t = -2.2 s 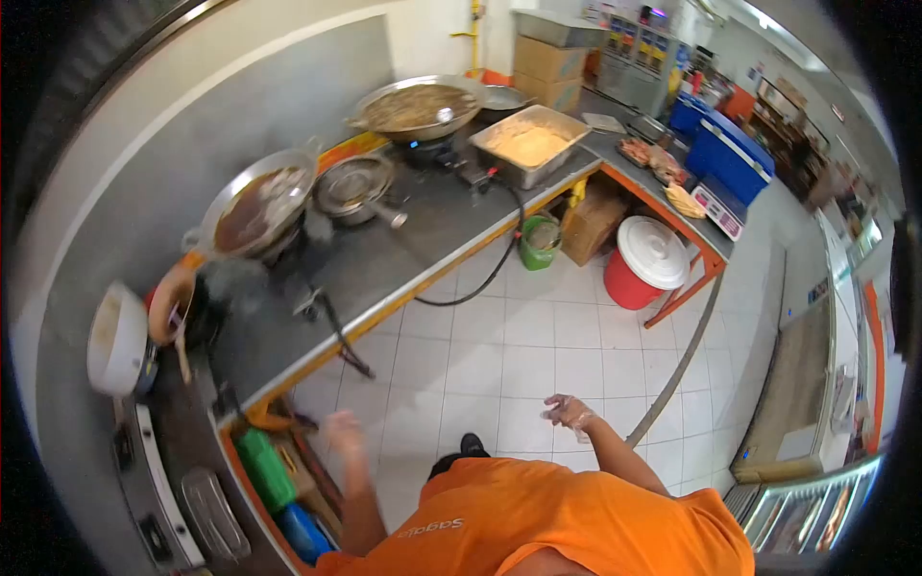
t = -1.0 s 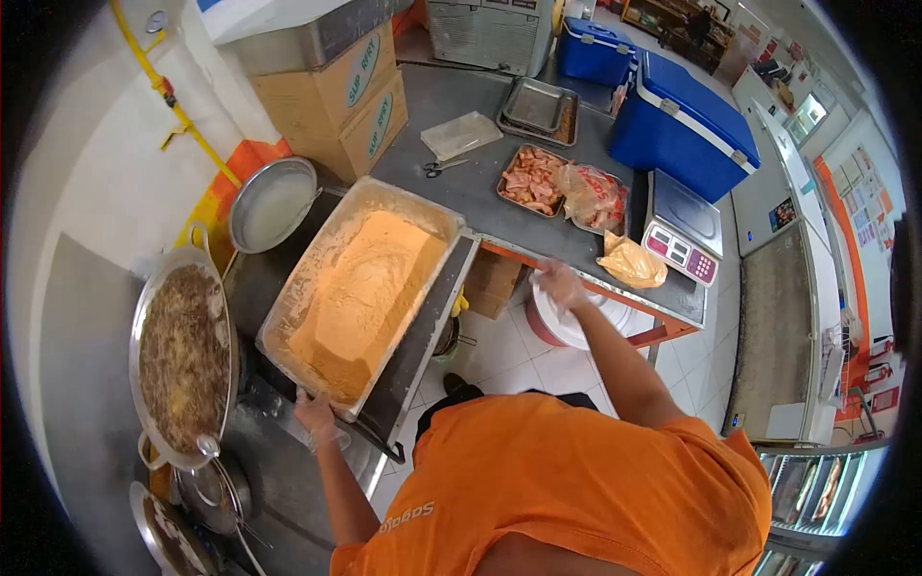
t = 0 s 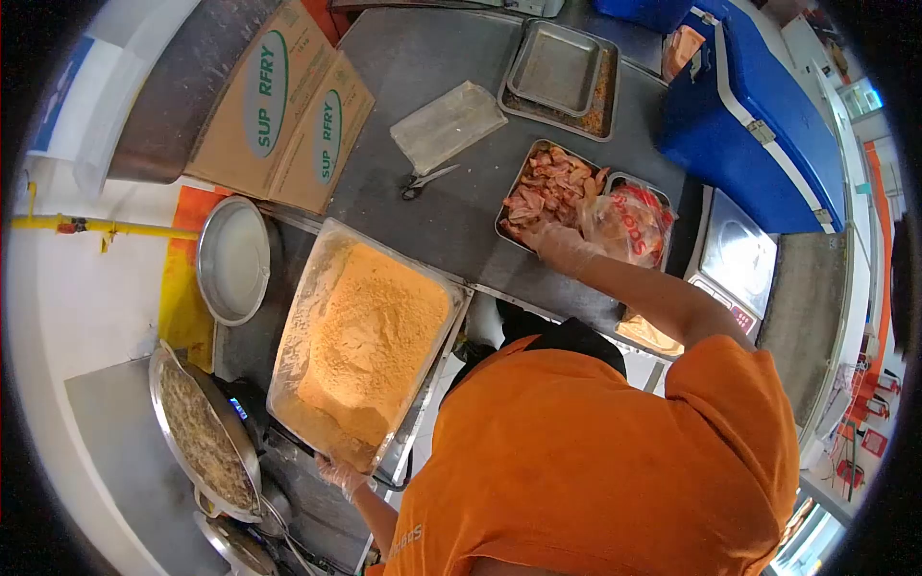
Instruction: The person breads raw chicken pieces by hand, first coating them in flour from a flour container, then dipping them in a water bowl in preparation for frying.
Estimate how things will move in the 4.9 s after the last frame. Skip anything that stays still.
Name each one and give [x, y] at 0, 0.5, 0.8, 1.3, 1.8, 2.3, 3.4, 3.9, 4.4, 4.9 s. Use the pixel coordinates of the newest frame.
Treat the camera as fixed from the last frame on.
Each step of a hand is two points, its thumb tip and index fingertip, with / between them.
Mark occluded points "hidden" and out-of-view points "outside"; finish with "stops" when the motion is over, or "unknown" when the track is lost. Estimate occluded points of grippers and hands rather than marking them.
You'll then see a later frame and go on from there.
raw chicken piece: [527, 230] [450, 357] [345, 361] [356, 312] stops
raw chicken piece: hidden hidden hidden hidden [524, 212] [364, 417] [362, 294] stops
raw chicken piece: hidden hidden hidden hidden hidden hidden [544, 196] [479, 225] [367, 306] [367, 306]
right hand: [548, 244]/[541, 237] [391, 394]/[362, 369] [343, 384]/[342, 378] [500, 206]/[501, 198] [510, 209]/[510, 203] [310, 466]/[294, 455] [535, 218]/[530, 209] [468, 251]/[472, 236] [449, 241]/[451, 235] [539, 208]/[530, 199]

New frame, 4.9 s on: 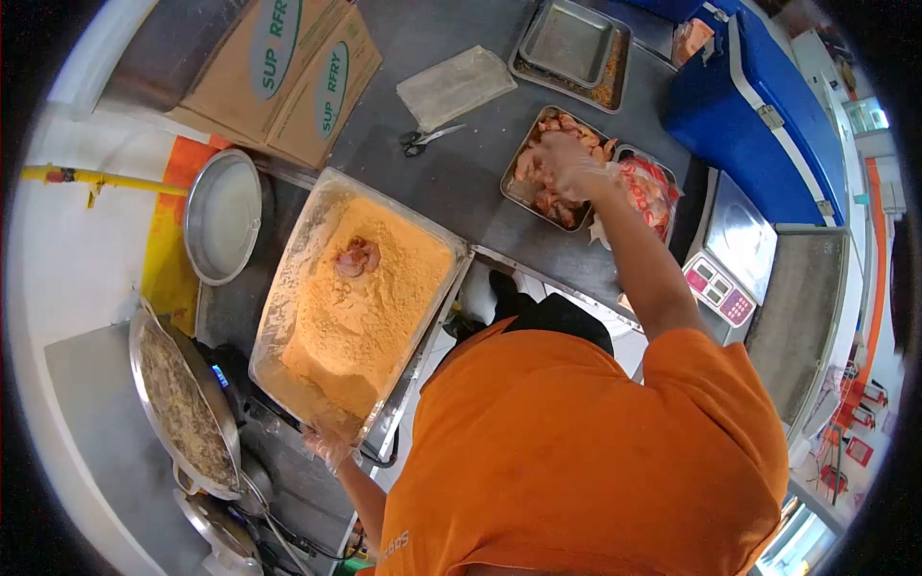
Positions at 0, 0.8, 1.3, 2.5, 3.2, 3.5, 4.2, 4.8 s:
raw chicken piece: [545, 156] [390, 238] [364, 265] [364, 265] [364, 265] hidden hidden hidden
raw chicken piece: hidden hidden hidden hidden hidden [556, 129] [475, 150] [366, 288]
right hand: [547, 169]/[538, 161] [383, 258]/[396, 253] [536, 168]/[535, 162] [411, 257]/[407, 251] [542, 173]/[542, 160] [568, 155]/[566, 134] [468, 128]/[467, 141] [451, 158]/[467, 131]

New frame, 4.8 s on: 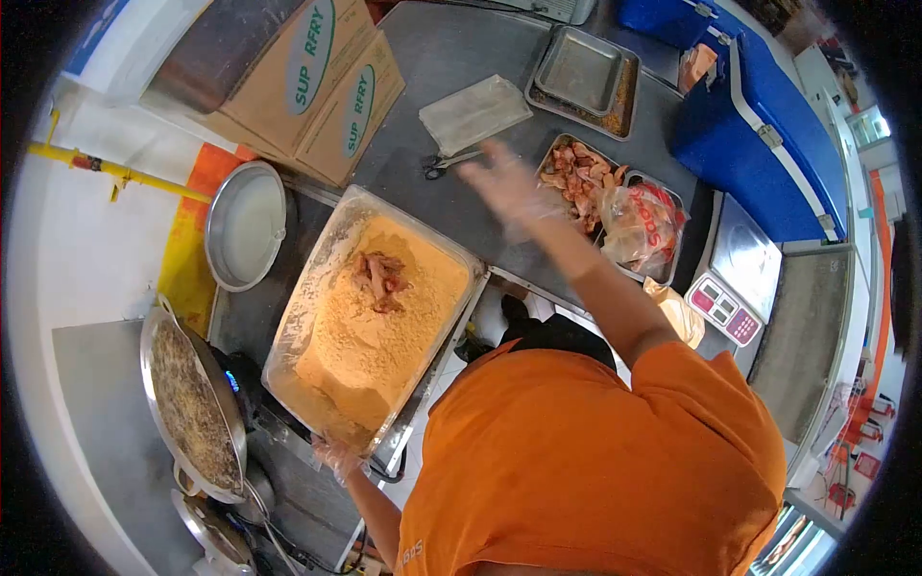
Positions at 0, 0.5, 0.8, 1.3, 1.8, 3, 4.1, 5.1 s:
printed plastic bag full of chicken: [643, 223] [643, 223] [643, 223] [643, 223] [643, 223] [704, 154] [646, 175] [646, 175]
clear plastic bag with red print: hidden hidden hidden hidden hidden [672, 226] [652, 233] [658, 242]
left hand: [321, 429]/[322, 419] [323, 429]/[322, 418] [323, 430]/[321, 420] [327, 427]/[324, 428] [321, 422]/[302, 427] [652, 274]/[658, 243] [633, 215]/[632, 212] [643, 235]/[660, 222]
right hand: [473, 180]/[487, 155] [592, 183]/[590, 172] [597, 173]/[592, 168] [556, 186]/[553, 176] [360, 275]/[373, 247] [729, 161]/[720, 153] [627, 238]/[634, 225] [644, 260]/[637, 244]

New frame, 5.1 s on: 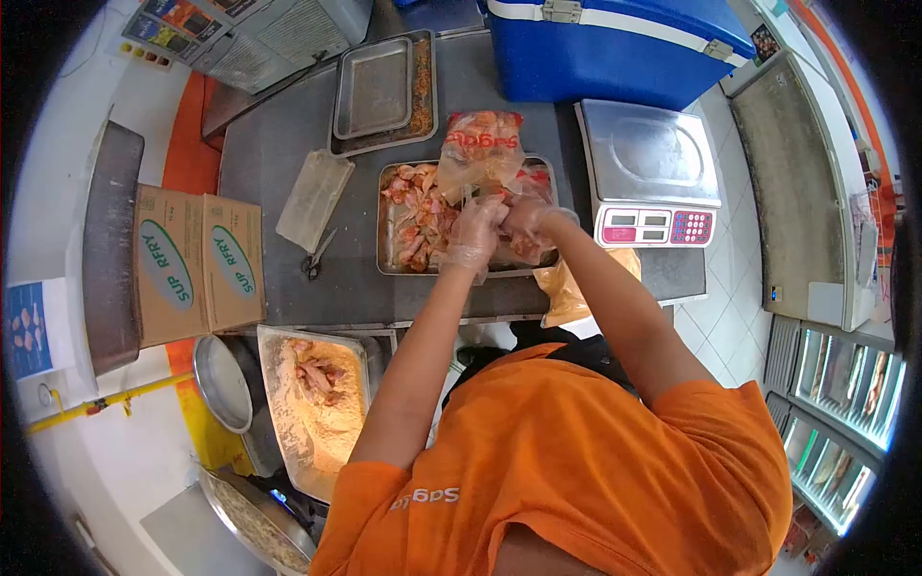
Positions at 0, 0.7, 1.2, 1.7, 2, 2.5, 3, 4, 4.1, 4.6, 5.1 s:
clear plastic bag with red print: [521, 213] [513, 211] [514, 221] [509, 211] [504, 210] [472, 249] [432, 239] [302, 218] stops
bunch of raw chicken drumsticks: hidden [523, 209] [549, 237] [511, 225] [520, 221] [562, 218] [537, 227] [527, 230] [518, 227] [258, 402] [269, 409]
left hand: [494, 222]/[504, 197] [495, 237]/[482, 228] [480, 218]/[479, 206] [492, 230]/[494, 217] [479, 223]/[484, 214] [425, 245]/[432, 224] [377, 240]/[378, 210] [315, 249]/[301, 253] [365, 244]/[369, 245] [214, 450]/[212, 421] [249, 424]/[254, 419]
right hand: [519, 239]/[510, 223] [505, 206]/[511, 197] [543, 245]/[532, 235] [496, 214]/[496, 189] [508, 213]/[504, 202] [572, 225]/[569, 206] [531, 230]/[527, 219] [524, 234]/[518, 218] [516, 232]/[510, 217] [255, 430]/[246, 425] [272, 429]/[266, 426]

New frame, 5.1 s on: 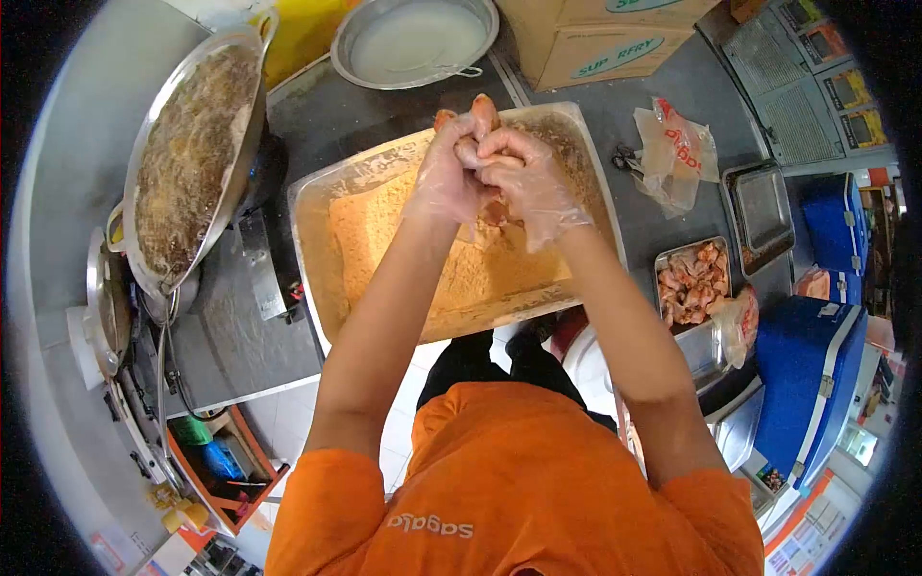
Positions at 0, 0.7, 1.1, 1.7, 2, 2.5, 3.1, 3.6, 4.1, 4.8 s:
clear plastic bag with red print: [674, 158] [674, 158] [674, 158] [674, 158] [674, 158] [674, 158] [688, 146] [690, 142] [690, 153] [676, 168]
bunch of raw chicken drumsticks: [468, 137] [378, 196] [346, 231] [355, 213] stops
left hand: [469, 117]/[483, 128] [351, 197]/[369, 196] [322, 243]/[336, 234] [330, 207]/[319, 201] [298, 233]/[291, 217] [322, 263]/[316, 249] [433, 247]/[419, 221] [451, 249]/[448, 239] [466, 279]/[453, 257] [477, 275]/[468, 253]
right hand: [486, 172]/[486, 159] [416, 204]/[408, 193] [363, 198]/[366, 169] [489, 219]/[494, 200] [474, 209]/[480, 198] [519, 165]/[517, 156] [671, 158]/[678, 144] [681, 145]/[685, 134] [707, 162]/[702, 158] [759, 313]/[756, 315]

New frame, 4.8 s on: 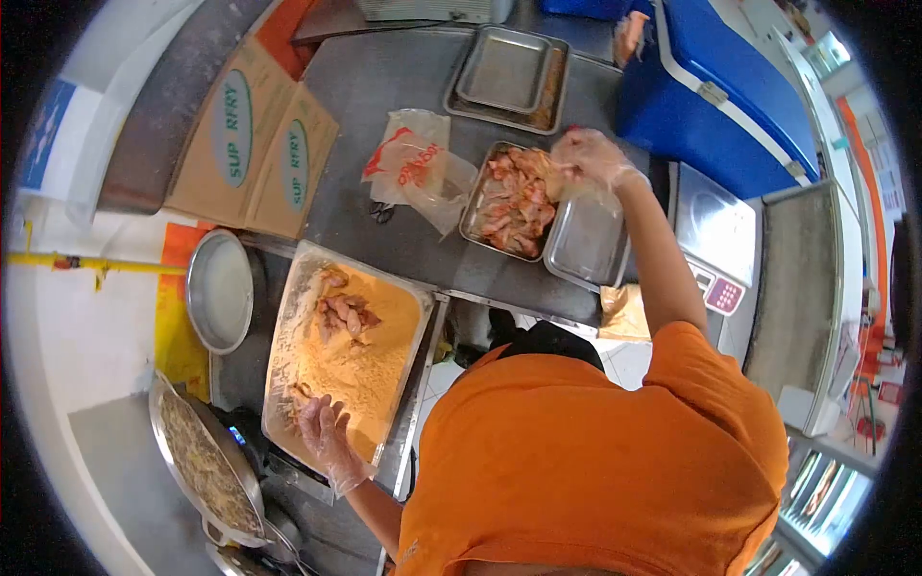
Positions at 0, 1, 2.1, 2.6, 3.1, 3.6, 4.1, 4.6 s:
rectangular metal flour container: [346, 360] [340, 369] [332, 414] stops
small mesh skimmer: hidden hidden [261, 533] [261, 533] [261, 533] [261, 554] [175, 434] [226, 465]
left hand: [327, 409]/[317, 401] [334, 474]/[330, 482] [343, 497]/[349, 500] [404, 537]/[417, 534] [584, 523]/[590, 517] [510, 567]/[511, 564] [460, 566]/[462, 563] [452, 559]/[445, 556]
right hand: [557, 160]/[560, 163] [352, 286]/[349, 257] [256, 337]/[255, 323] [265, 368]/[275, 346] [327, 566]/[310, 547] [309, 574]/[304, 566] [206, 494]/[204, 481] [230, 497]/[233, 492]

